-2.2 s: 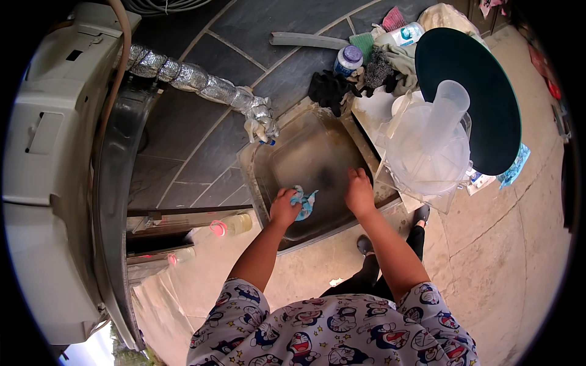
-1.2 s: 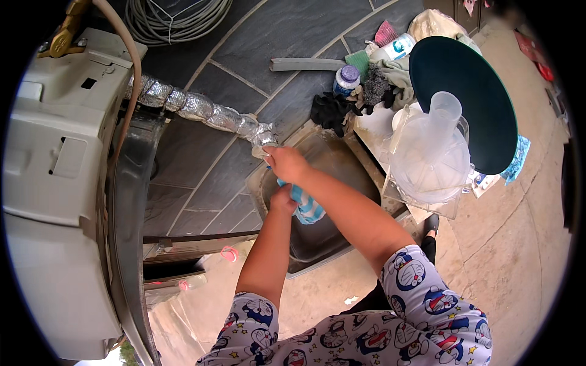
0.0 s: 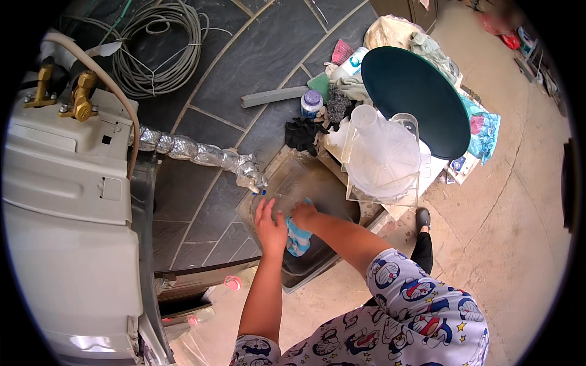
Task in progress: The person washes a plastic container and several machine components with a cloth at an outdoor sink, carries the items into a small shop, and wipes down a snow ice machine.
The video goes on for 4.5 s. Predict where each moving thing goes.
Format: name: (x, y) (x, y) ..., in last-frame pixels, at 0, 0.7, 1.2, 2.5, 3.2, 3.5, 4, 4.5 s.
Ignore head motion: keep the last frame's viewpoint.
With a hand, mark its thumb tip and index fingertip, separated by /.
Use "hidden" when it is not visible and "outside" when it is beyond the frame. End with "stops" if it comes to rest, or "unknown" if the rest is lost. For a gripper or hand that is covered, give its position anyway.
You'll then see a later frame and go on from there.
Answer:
translucent round lid with tube: (382, 154) (387, 149) (343, 136) (282, 192) (293, 189) (285, 200) (275, 222) (280, 226)
left hand: (280, 212)/(273, 200) (385, 138)/(374, 131) (315, 120)/(318, 114) (278, 198)/(281, 194) (271, 187)/(274, 182) (264, 198)/(265, 195) (270, 221)/(262, 214) (265, 223)/(256, 218)
right hand: (296, 220)/(294, 214) (317, 217)/(310, 204) (315, 211)/(315, 203) (295, 194)/(300, 186) (298, 194)/(299, 183) (287, 204)/(285, 200) (294, 199)/(293, 194) (333, 143)/(322, 135)

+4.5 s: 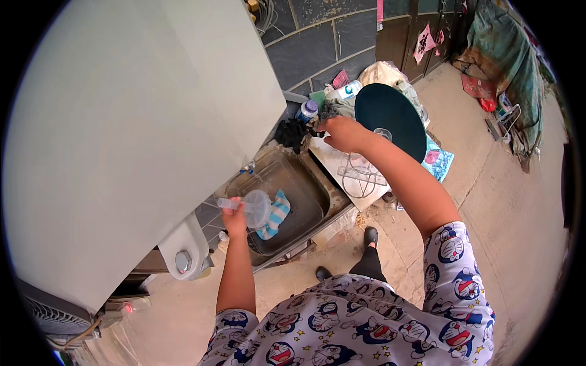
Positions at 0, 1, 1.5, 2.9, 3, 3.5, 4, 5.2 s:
translucent round lid with tube: (254, 209) (255, 214) (236, 226) (244, 227) (244, 227) (247, 226) (243, 226) (234, 232)
clear plastic tray with spout: (363, 162) (316, 156) (270, 197) (251, 193) (251, 192) (261, 188) (251, 205) (264, 195)
left hand: (242, 203)/(233, 197) (233, 211)/(226, 207) (215, 227)/(213, 223) (225, 226)/(227, 219) (225, 226)/(227, 219) (228, 227)/(230, 221) (223, 226)/(226, 219) (213, 236)/(213, 231)
right hand: (329, 139)/(321, 132) (303, 135)/(305, 133) (281, 187)/(281, 185) (254, 187)/(254, 183) (254, 187)/(255, 183) (268, 180)/(268, 183) (262, 199)/(259, 206) (272, 195)/(271, 190)

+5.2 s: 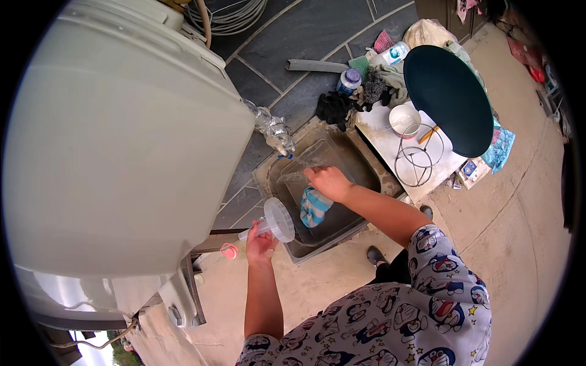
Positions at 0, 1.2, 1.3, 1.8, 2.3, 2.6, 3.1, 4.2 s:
translucent round lid with tube: (277, 221) (323, 170) (315, 181) (286, 214) (280, 233) (273, 241) (274, 231) (283, 248)
clear plastic tray with spout: (307, 181) (336, 159) (327, 180) (294, 202) (264, 224) (257, 230) (258, 222) (290, 239)
wire ring stand: (418, 159) (418, 159) (418, 159) (416, 163) (315, 160) hidden hidden (319, 165)
left hand: (254, 225)/(255, 220) (289, 178)/(297, 172) (286, 185)/(295, 180) (263, 225)/(272, 214) (259, 242)/(266, 235) (252, 254)/(257, 246) (253, 244)/(258, 235) (252, 250)/(260, 241)
right hand: (315, 181)/(313, 175) (339, 145)/(342, 148) (329, 158)/(332, 158) (429, 165)/(416, 114) (326, 176)/(313, 138) (321, 169)/(313, 143) (313, 167)/(309, 145) (312, 193)/(324, 188)

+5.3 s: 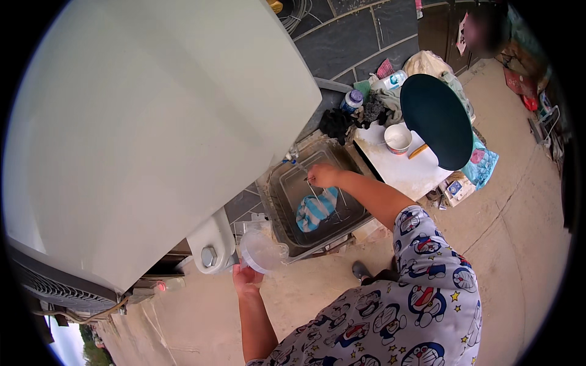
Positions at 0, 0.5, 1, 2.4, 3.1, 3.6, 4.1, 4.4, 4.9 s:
translucent round lid with tube: (258, 252) (271, 219) (304, 201) (399, 139) (424, 133) (439, 109) (461, 113) (461, 117) (456, 119)
clear plastic tray with spout: (256, 233) (274, 208) (300, 185) (421, 145) (421, 154) (427, 152) (427, 154) stops
wire ring stand: (322, 194) (353, 148) (413, 159) (413, 175) stops
left hand: (240, 256)/(248, 244) (248, 227)/(258, 218) (279, 206)/(289, 199) (370, 133)/(373, 128) (406, 115)/(402, 109) (407, 129)/(411, 108) (414, 128)/(426, 120) (413, 124)/(426, 120) (411, 124)/(420, 118)
right hand: (315, 179)/(316, 178) (368, 164)/(354, 152) (419, 175)/(409, 162) (438, 138)/(436, 137) (441, 131)/(446, 102) (448, 107)/(441, 86) (469, 109)/(467, 88) (470, 113)/(468, 93) (463, 116)/(464, 97)

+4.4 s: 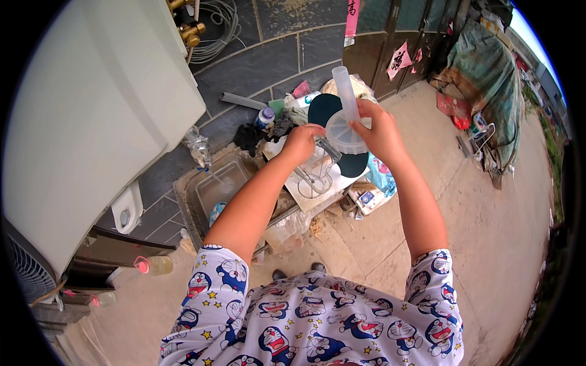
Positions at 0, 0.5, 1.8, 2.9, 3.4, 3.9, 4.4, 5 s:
translucent round lid with tube: (348, 127) (344, 130) (313, 151) (315, 156) (316, 157) stops
clear plastic tray with spout: (318, 161) (317, 164) (311, 169) (313, 173) (315, 174) (316, 170) (319, 174) (319, 174)
left hand: (310, 137)/(323, 133) (309, 137)/(318, 132) (279, 142)/(281, 144) (292, 151)/(292, 150) (294, 151)/(294, 149) (289, 150)/(289, 150) (209, 156)/(192, 154) (193, 166)/(180, 155)
right hand: (356, 123)/(356, 106) (351, 126)/(354, 111) (320, 149)/(325, 133) (321, 156)/(327, 131) (323, 160)/(331, 136) (340, 168)/(353, 142) (268, 231)/(265, 224) (228, 232)/(217, 224)

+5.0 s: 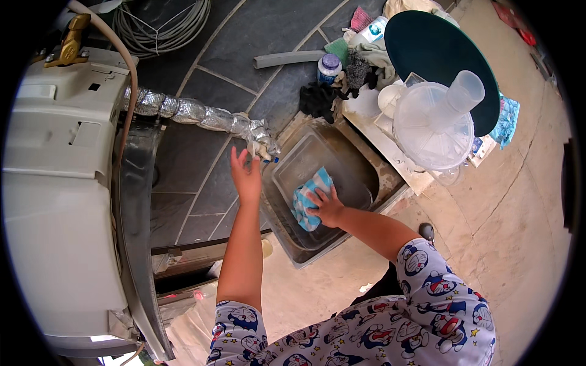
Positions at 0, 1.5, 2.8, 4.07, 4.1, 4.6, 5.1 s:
blue and white striped cloth: (311, 199) (321, 168) (275, 173) (293, 207) (293, 208) (317, 230) (325, 183)
left hand: (256, 160)/(237, 151) (298, 231)/(291, 223) (292, 232)/(288, 226) (265, 229)/(283, 227) (264, 229)/(283, 226) (292, 226)/(289, 222) (303, 229)/(294, 221)
right hand: (321, 219)/(308, 212) (329, 190)/(328, 187) (275, 177)/(272, 166) (286, 214)/(281, 209) (287, 218)/(282, 213) (319, 236)/(315, 232) (327, 180)/(326, 171)

